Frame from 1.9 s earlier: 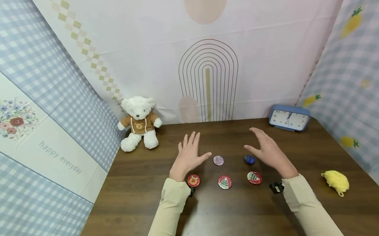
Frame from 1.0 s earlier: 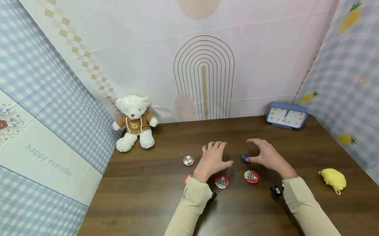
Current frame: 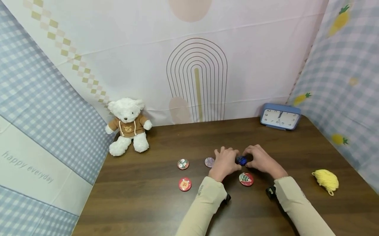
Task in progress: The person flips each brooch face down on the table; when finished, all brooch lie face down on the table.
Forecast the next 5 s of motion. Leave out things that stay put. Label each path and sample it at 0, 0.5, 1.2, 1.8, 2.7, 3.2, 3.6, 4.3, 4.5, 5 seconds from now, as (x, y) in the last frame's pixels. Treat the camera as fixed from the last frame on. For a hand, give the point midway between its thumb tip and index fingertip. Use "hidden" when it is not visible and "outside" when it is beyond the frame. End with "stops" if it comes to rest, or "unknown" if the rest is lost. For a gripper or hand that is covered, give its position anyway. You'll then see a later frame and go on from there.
left hand: (242, 161) (240, 162) (239, 161) (239, 163) (237, 161) (233, 154) (223, 150) (212, 152) (210, 154) (209, 162)
right hand: (245, 160) (245, 161) (246, 161) (247, 158) (245, 158) (238, 151) (231, 146) (218, 149) (215, 153) (213, 160)

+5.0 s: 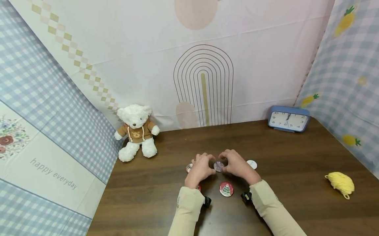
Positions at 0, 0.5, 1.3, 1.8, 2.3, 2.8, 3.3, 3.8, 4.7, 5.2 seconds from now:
left hand: (217, 166) (218, 168) (217, 165) (216, 167) (217, 166) (218, 166) (216, 160) (209, 158) (195, 166) (191, 171)
right hand: (222, 163) (222, 168) (221, 166) (222, 164) (222, 164) (223, 165) (221, 161) (214, 158) (200, 161) (197, 167)

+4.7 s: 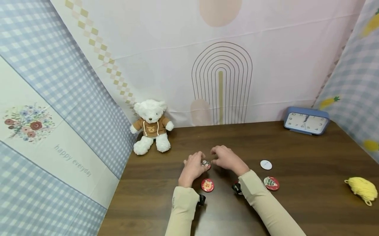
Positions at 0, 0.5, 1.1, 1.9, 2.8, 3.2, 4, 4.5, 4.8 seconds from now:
left hand: (208, 163) (204, 168) (203, 167) (204, 163) (206, 163) (206, 165) (203, 161) (200, 165) (199, 169)
right hand: (213, 158) (210, 165) (210, 168) (210, 165) (212, 162) (212, 163) (210, 163) (209, 172) (211, 177)

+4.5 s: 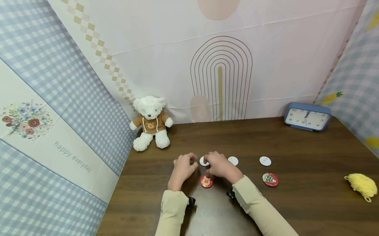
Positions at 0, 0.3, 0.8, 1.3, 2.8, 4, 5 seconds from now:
left hand: (198, 161) (197, 165) (202, 176) (203, 183) (203, 180) (204, 179) (215, 167)
right hand: (207, 168) (209, 174) (210, 181) (211, 184) (209, 175) (211, 176) (220, 168)

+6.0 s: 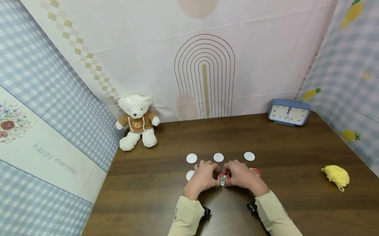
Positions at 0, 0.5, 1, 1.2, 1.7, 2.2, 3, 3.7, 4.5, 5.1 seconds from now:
left hand: (221, 177) (222, 181) (222, 176) (220, 177) (218, 176) (219, 175) (222, 173) (231, 168) (246, 173) (253, 176)
right hand: (226, 179) (228, 180) (228, 175) (227, 174) (224, 173) (223, 173) (225, 171) (236, 167) (252, 173) (258, 176)

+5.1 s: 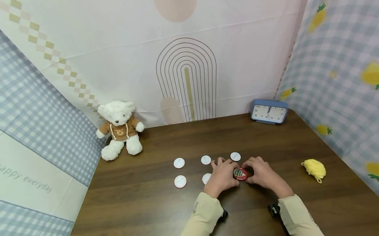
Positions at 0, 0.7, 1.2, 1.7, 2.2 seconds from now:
left hand: (240, 176) (238, 174) (236, 168) (236, 173) (236, 175)
right hand: (245, 175) (243, 174) (240, 167) (242, 169) (243, 168)

